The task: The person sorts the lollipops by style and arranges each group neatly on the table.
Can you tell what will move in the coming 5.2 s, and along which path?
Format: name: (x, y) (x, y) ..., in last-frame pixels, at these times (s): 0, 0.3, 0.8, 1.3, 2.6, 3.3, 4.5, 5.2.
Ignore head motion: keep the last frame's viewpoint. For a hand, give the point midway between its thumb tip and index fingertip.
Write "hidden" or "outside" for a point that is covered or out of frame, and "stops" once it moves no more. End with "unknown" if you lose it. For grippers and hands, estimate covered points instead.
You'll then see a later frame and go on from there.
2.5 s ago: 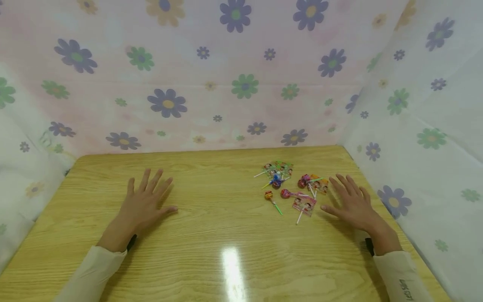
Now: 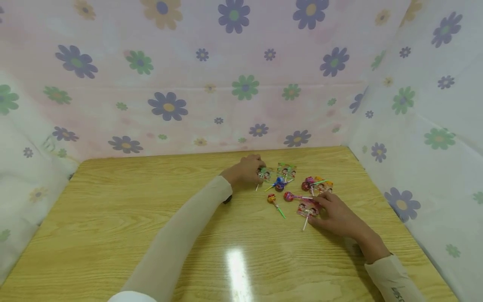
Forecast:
green flat wrapped lollipop: (263, 176) (258, 176) (251, 181) (244, 179) (168, 180) (166, 182) stops
pink flat wrapped lollipop: (309, 211) (308, 211) (309, 214) (310, 214) (310, 215) (309, 215) (311, 208) (291, 207)
left hand: (270, 175) (263, 177) (258, 181) (250, 179) (176, 181) (172, 183) stops
right hand: (316, 211) (316, 211) (317, 214) (317, 216) (315, 216) (314, 215) (316, 209) (296, 207)

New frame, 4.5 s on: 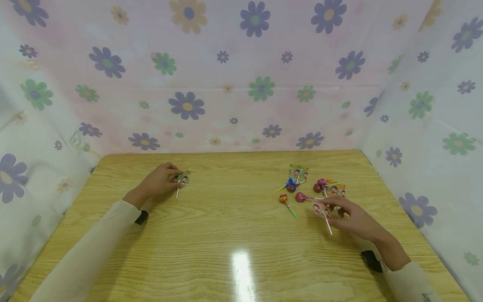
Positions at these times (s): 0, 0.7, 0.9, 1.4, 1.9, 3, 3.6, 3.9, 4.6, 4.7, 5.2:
pink flat wrapped lollipop: (323, 210) (303, 208) (294, 206) (275, 203) (261, 200) (231, 190) (218, 188) (213, 185) (202, 183) stops
right hand: (328, 210) (308, 208) (299, 207) (279, 204) (266, 200) (235, 190) (222, 187) (216, 185) (206, 182) stops

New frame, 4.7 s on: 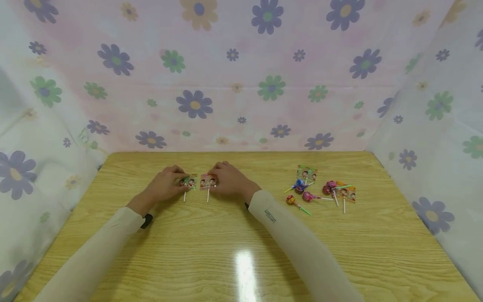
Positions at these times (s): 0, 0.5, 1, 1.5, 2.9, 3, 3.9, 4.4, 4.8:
orange flat wrapped lollipop: (346, 193) (346, 193) (346, 193) (346, 193) (346, 193) (346, 193) (351, 192) (363, 188) (364, 186)
right hand: (212, 182) (209, 181) (210, 181) (236, 179) (354, 190) (352, 192) (354, 192) (365, 189) (368, 186)

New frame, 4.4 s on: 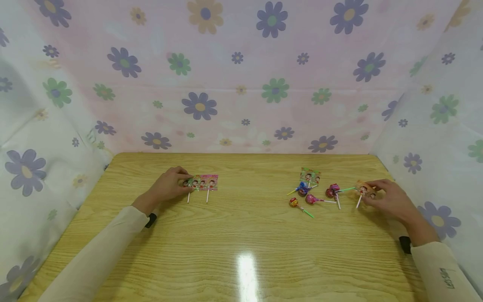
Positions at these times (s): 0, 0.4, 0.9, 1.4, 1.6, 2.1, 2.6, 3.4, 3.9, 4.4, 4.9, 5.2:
orange flat wrapped lollipop: (367, 191) (368, 189) (351, 186) (334, 185) (328, 186) (306, 183) (287, 181) (268, 181) (260, 184) (246, 185) (237, 183) (234, 184)
right hand: (369, 192) (371, 189) (355, 187) (338, 186) (330, 187) (310, 186) (289, 184) (271, 183) (261, 185) (248, 186) (239, 185) (236, 184)

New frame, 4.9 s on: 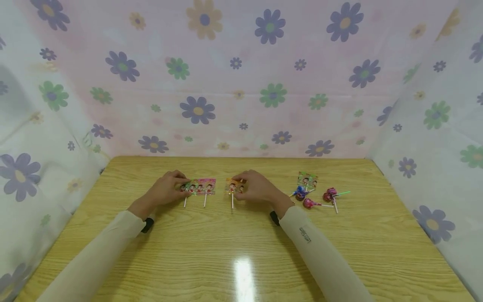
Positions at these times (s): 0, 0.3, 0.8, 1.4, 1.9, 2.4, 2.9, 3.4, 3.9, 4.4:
orange flat wrapped lollipop: (235, 187) (231, 187) (228, 187) (226, 187) stops
right hand: (237, 188) (234, 187) (230, 187) (228, 187) (227, 186) (228, 183) (256, 172) (296, 168) (311, 178) (311, 180)

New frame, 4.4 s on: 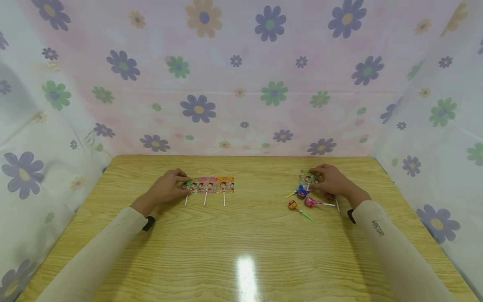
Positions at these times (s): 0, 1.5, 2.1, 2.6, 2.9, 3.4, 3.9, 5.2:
green flat wrapped lollipop: (309, 179) (313, 177) (320, 173) (317, 174) (315, 175) (313, 177) (310, 179) (279, 178)
right hand: (313, 179) (318, 178) (324, 172) (321, 174) (320, 174) (319, 177) (314, 178) (282, 179)

